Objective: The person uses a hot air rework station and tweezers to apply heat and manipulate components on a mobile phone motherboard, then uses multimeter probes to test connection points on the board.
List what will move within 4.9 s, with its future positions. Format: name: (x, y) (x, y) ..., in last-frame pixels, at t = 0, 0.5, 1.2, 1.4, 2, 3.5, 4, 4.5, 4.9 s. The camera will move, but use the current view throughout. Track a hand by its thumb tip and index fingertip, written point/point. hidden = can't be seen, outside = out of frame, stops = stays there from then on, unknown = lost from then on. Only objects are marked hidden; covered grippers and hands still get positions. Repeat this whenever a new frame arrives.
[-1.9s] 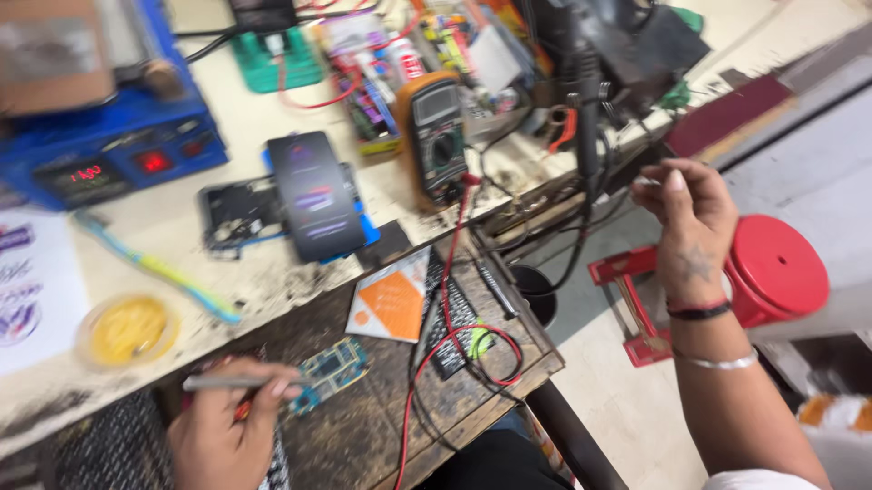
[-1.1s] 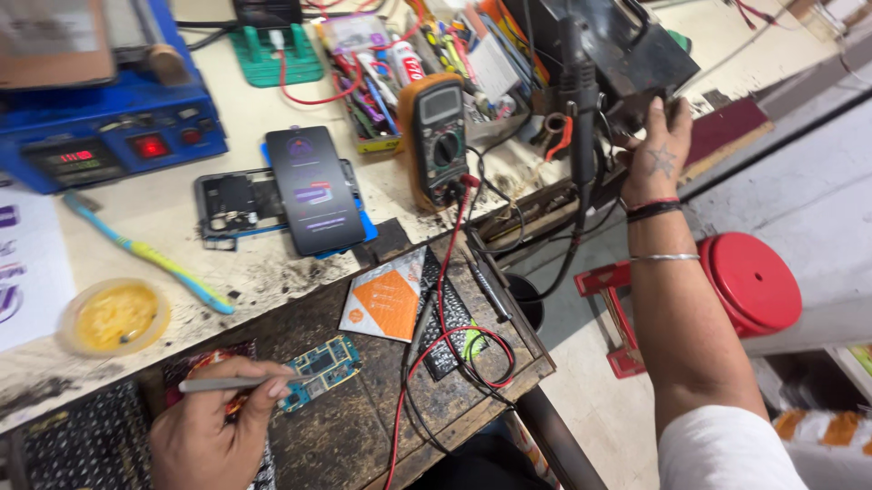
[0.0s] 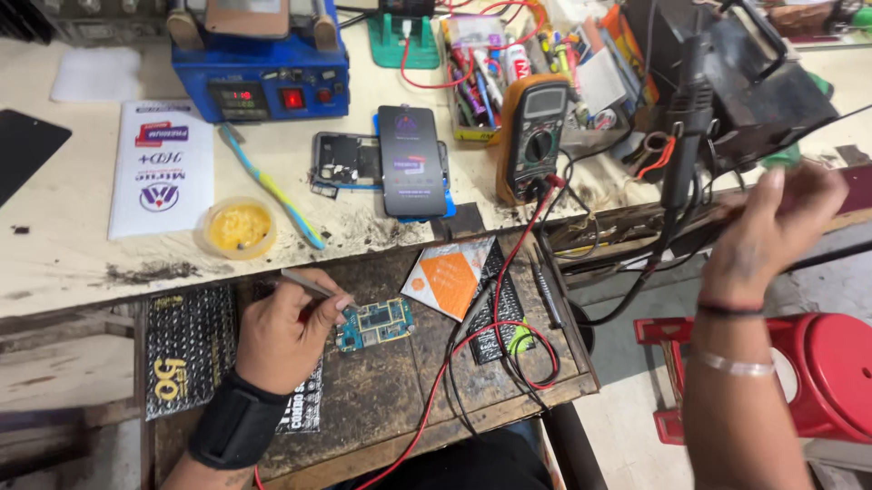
metal tweezers: (320, 290) (317, 293) (310, 293) (305, 291) (309, 287) hidden outside (281, 347) (293, 298)
black hot air gun handpiece: (689, 112) (689, 112) (772, 73) (723, 173) (521, 325) (583, 298) (589, 311) (560, 359) (605, 311)
right hand: (771, 173)/(792, 169) (719, 178)/(665, 159) (778, 162)/(733, 163) (758, 260)/(709, 246) (575, 336)/(569, 306) (617, 336)/(613, 307) (630, 329)/(627, 312) (605, 378)/(598, 343) (651, 333)/(622, 302)

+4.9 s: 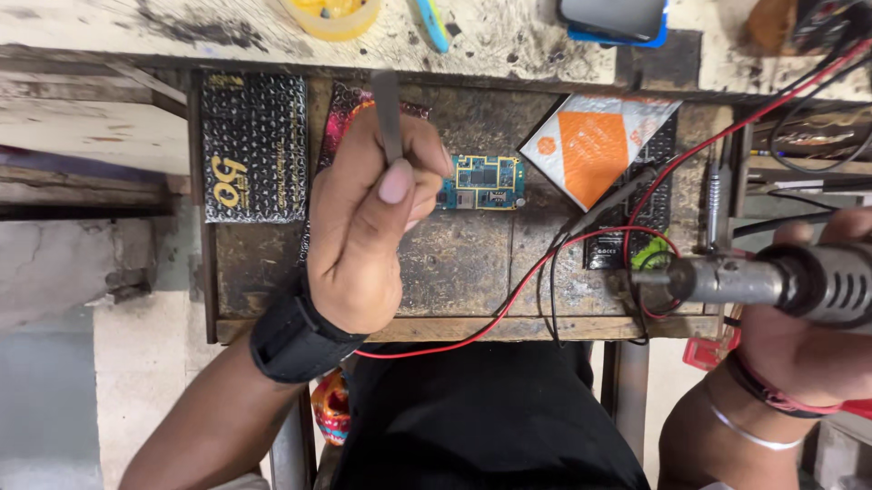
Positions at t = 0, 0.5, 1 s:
metal tweezers: (391, 133) (458, 155) (419, 132)
black hot air gun handpiece: (824, 284) (756, 198) (748, 191)
left hand: (398, 171)/(429, 176) (477, 181)/(468, 169) (467, 159)/(457, 146)
right hand: outside/(864, 283) (842, 247)/(815, 197) (809, 226)/(783, 182)

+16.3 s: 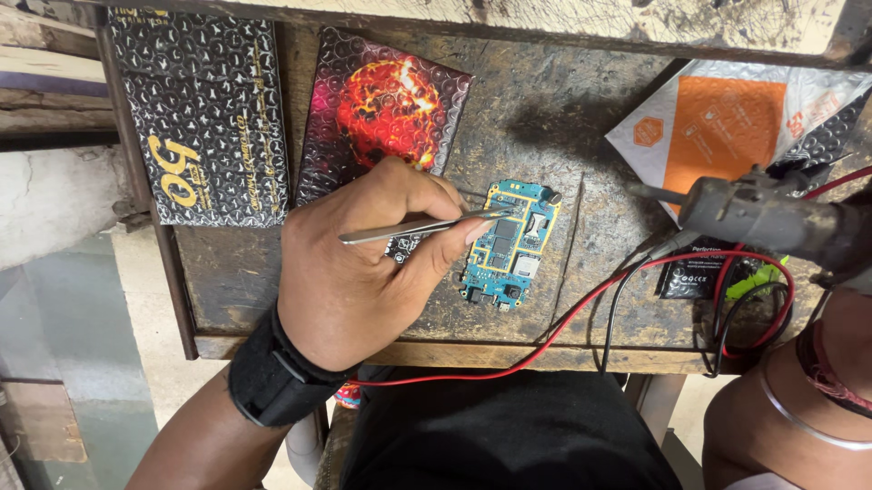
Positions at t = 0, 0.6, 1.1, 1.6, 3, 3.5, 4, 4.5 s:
metal tweezers: (425, 226) (433, 226) (416, 235) (452, 197) (444, 172) stops
black hot air gun handpiece: (834, 234) (753, 274) (814, 310) (825, 273) (866, 270) (870, 272) outside outside
left hand: (478, 225)/(442, 222) (486, 231)/(442, 222) (462, 251)/(424, 228) (486, 205)/(446, 181) (504, 192)/(456, 170) stops
right hand: outside (855, 340)/(859, 251) (819, 351)/outside (830, 305)/outside outside outside outside outside

